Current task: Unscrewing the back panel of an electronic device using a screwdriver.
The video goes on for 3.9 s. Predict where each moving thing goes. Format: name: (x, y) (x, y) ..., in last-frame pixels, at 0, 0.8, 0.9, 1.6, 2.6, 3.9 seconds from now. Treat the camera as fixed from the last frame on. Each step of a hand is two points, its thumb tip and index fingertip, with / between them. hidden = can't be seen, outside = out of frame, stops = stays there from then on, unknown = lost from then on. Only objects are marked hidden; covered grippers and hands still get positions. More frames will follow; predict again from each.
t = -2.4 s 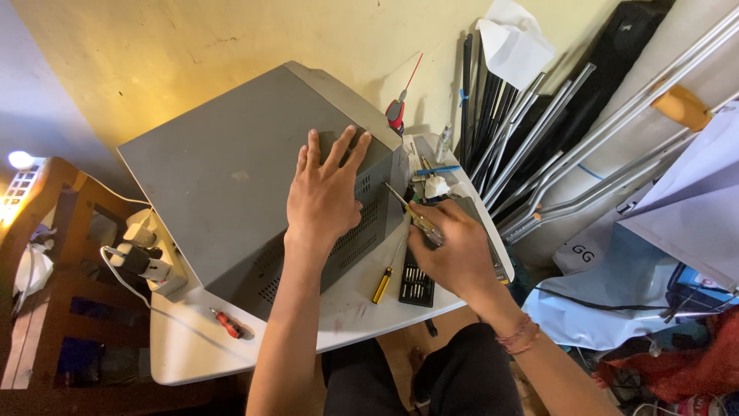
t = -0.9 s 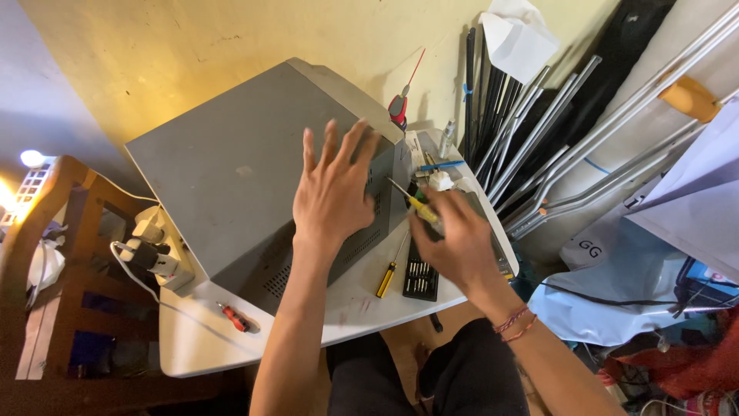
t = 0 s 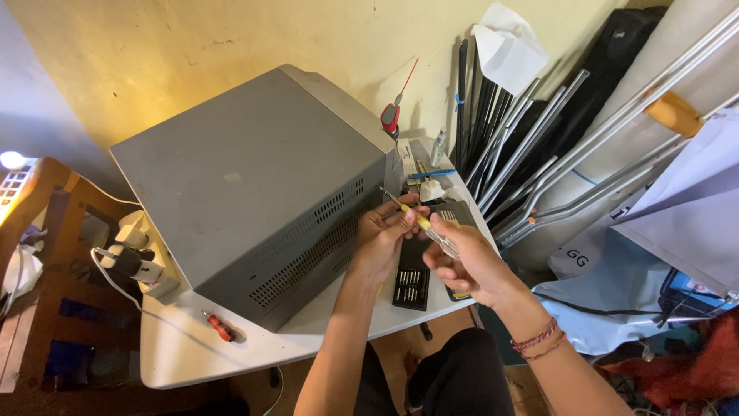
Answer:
clear yellow tester screwdriver: (423, 222) (414, 218) (412, 220) (410, 213) (407, 216) (412, 220)
left hand: (413, 211)/(417, 198) (391, 123)/(391, 132) stops
right hand: (435, 218)/(432, 226) (415, 229)/(418, 221) (414, 234)/(422, 218) (418, 225)/(416, 217) (408, 218)/(410, 212) (408, 229)/(416, 224)

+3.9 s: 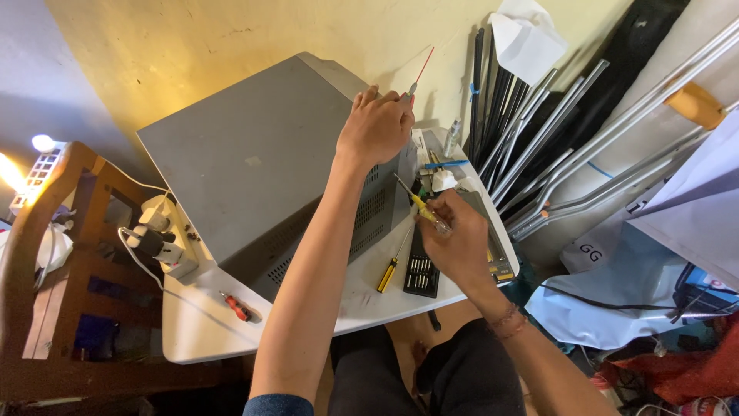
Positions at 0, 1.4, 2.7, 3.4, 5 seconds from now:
clear yellow tester screwdriver: (424, 208) (429, 201) (421, 200) (425, 210) (383, 244)
gray vented electronic device: (275, 176) (275, 176) (275, 176) (275, 176) (284, 208)
left hand: (405, 110)/(401, 122) (407, 113)/(404, 121) (407, 116)/(405, 118) (406, 119)/(403, 120) (351, 170)/(347, 174)
right hand: (419, 218)/(428, 213) (423, 211)/(437, 197) (423, 206)/(420, 201) (431, 198)/(414, 200) (384, 253)/(396, 228)

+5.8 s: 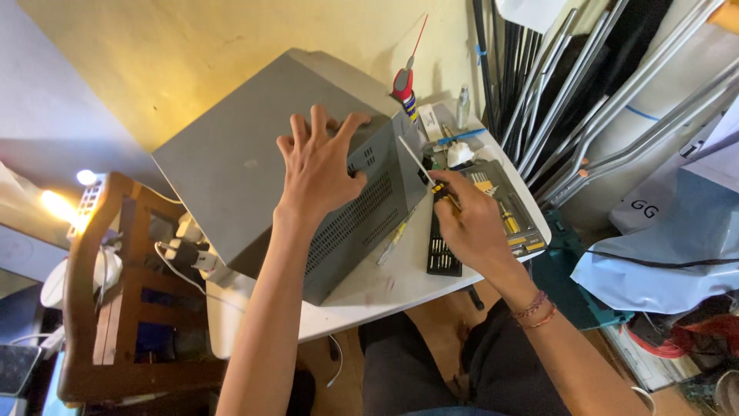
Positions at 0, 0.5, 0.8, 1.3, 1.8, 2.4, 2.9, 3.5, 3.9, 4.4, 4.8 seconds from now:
yellow and black flat screwdriver: (436, 186) (424, 170) (425, 178) (441, 145) (426, 144) (430, 154) (396, 218) (373, 230) (337, 247) (287, 245) (281, 240)
left hand: (355, 175)/(364, 119) (358, 179)/(375, 117) (364, 166)/(376, 116) (357, 169)/(373, 123) (358, 169)/(373, 123) (362, 164)/(373, 120) (361, 176)/(376, 116) (246, 287)/(270, 203) (237, 278)/(259, 223) (233, 271)/(186, 244) (242, 258)/(225, 251)
right hand: (444, 199)/(434, 172) (432, 190)/(426, 160) (423, 189)/(418, 161) (445, 153)/(428, 147) (430, 155)/(424, 146) (417, 163)/(407, 158) (397, 219)/(383, 203) (368, 237)/(358, 226) (316, 255)/(311, 235) (276, 271)/(248, 226) (272, 278)/(245, 226)

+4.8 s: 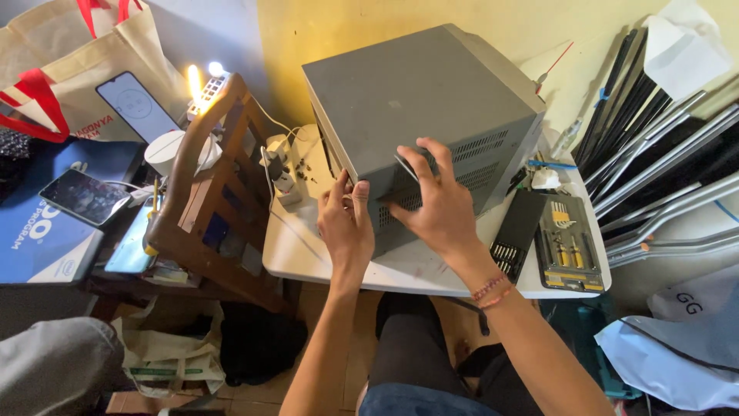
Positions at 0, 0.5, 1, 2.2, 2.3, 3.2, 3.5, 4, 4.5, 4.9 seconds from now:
yellow and black flat screwdriver: (418, 178) (411, 191) (479, 184) (490, 177) (488, 177) (495, 172) (501, 176) (495, 175) (505, 194) (500, 176)
left hand: (365, 182)/(345, 171) (340, 169)/(343, 172) (393, 205)/(362, 172) (374, 187)/(354, 168) (374, 188)/(352, 173) (369, 182)/(339, 176) stops
right hand: (389, 209)/(401, 151) (384, 201)/(392, 151) (459, 188)/(481, 169) (492, 166)/(481, 189) (489, 167)/(479, 188) (500, 162)/(485, 192) (506, 161)/(498, 191) (500, 162)/(482, 184) (506, 161)/(501, 190) (502, 161)/(489, 189)

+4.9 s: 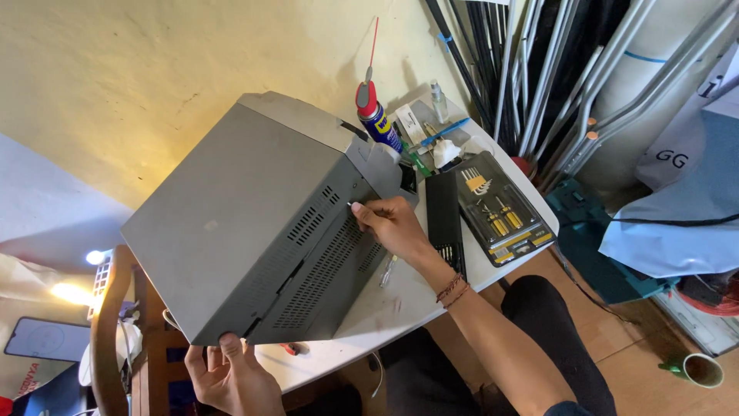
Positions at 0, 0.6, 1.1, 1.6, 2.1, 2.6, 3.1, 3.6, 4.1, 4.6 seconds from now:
yellow and black flat screwdriver: (365, 217) (374, 222) (408, 200) (407, 183) (412, 179) (395, 151) (400, 165) (400, 156) (392, 150) (397, 226)
left hand: (229, 332)/(210, 331) (229, 329)/(210, 331) (225, 324)/(208, 327) (257, 327)/(203, 330) (255, 330)/(200, 333) (250, 341)/(204, 352) (252, 331)/(205, 344) (250, 331)/(212, 347) (252, 331)/(210, 341) (244, 316)/(213, 330)
right hand: (354, 205)/(365, 233) (362, 214)/(371, 239) (389, 192)/(392, 202) (384, 180)/(395, 184) (381, 181)/(399, 183) (373, 172)/(391, 162) (373, 178)/(390, 172) (371, 169)/(393, 163) (367, 176)/(386, 163) (376, 220)/(391, 233)

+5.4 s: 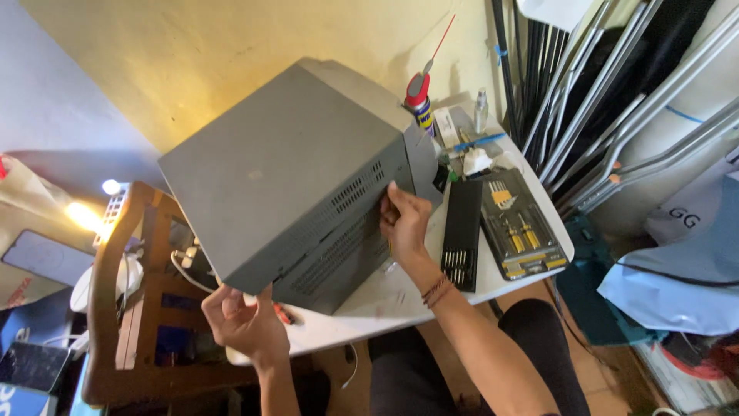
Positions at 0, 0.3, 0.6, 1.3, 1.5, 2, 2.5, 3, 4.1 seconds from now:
clear yellow tester screwdriver: (390, 265) (390, 265) (390, 265) (390, 265) (390, 265) (390, 265) (415, 243) (418, 241) (424, 199)
yellow and black flat screwdriver: (391, 208) (393, 225) (400, 228) (377, 236) (384, 229) (389, 218) (387, 221) (389, 216) (384, 212)
left hand: (267, 279)/(233, 284) (262, 279)/(235, 287) (259, 284)/(232, 285) (341, 312)/(338, 298) (376, 251)/(362, 232) (388, 225)/(382, 190) (388, 230)/(385, 193) (387, 229)/(384, 192) (389, 214)/(382, 188)
right hand: (393, 182)/(389, 212) (399, 189)/(395, 218) (394, 187)/(395, 216) (395, 191)/(384, 208) (398, 191)/(387, 206) (422, 204)/(414, 206) (410, 241)/(411, 233) (406, 241)/(416, 231) (434, 208)/(428, 189)

